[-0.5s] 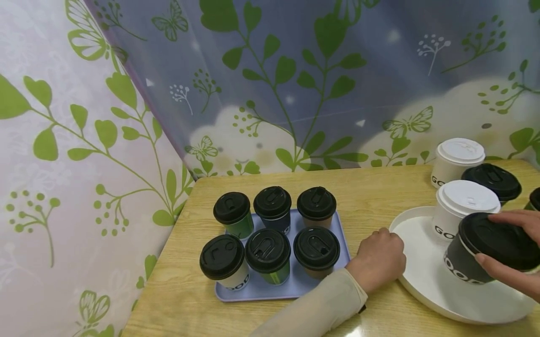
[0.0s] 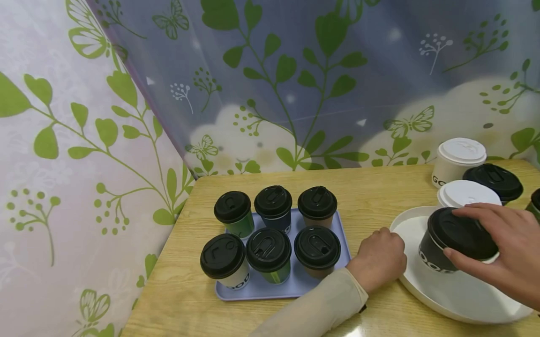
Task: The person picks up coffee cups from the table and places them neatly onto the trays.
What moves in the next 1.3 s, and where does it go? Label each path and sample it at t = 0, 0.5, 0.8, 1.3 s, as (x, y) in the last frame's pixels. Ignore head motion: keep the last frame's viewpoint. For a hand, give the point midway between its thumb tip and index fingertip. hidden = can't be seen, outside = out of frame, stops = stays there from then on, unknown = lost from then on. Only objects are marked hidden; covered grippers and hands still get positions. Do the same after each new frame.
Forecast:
black coffee cup with black lid: (454, 240) (442, 234) (436, 231) (428, 228)
right hand: (439, 228) (428, 225) (423, 224) (418, 220)

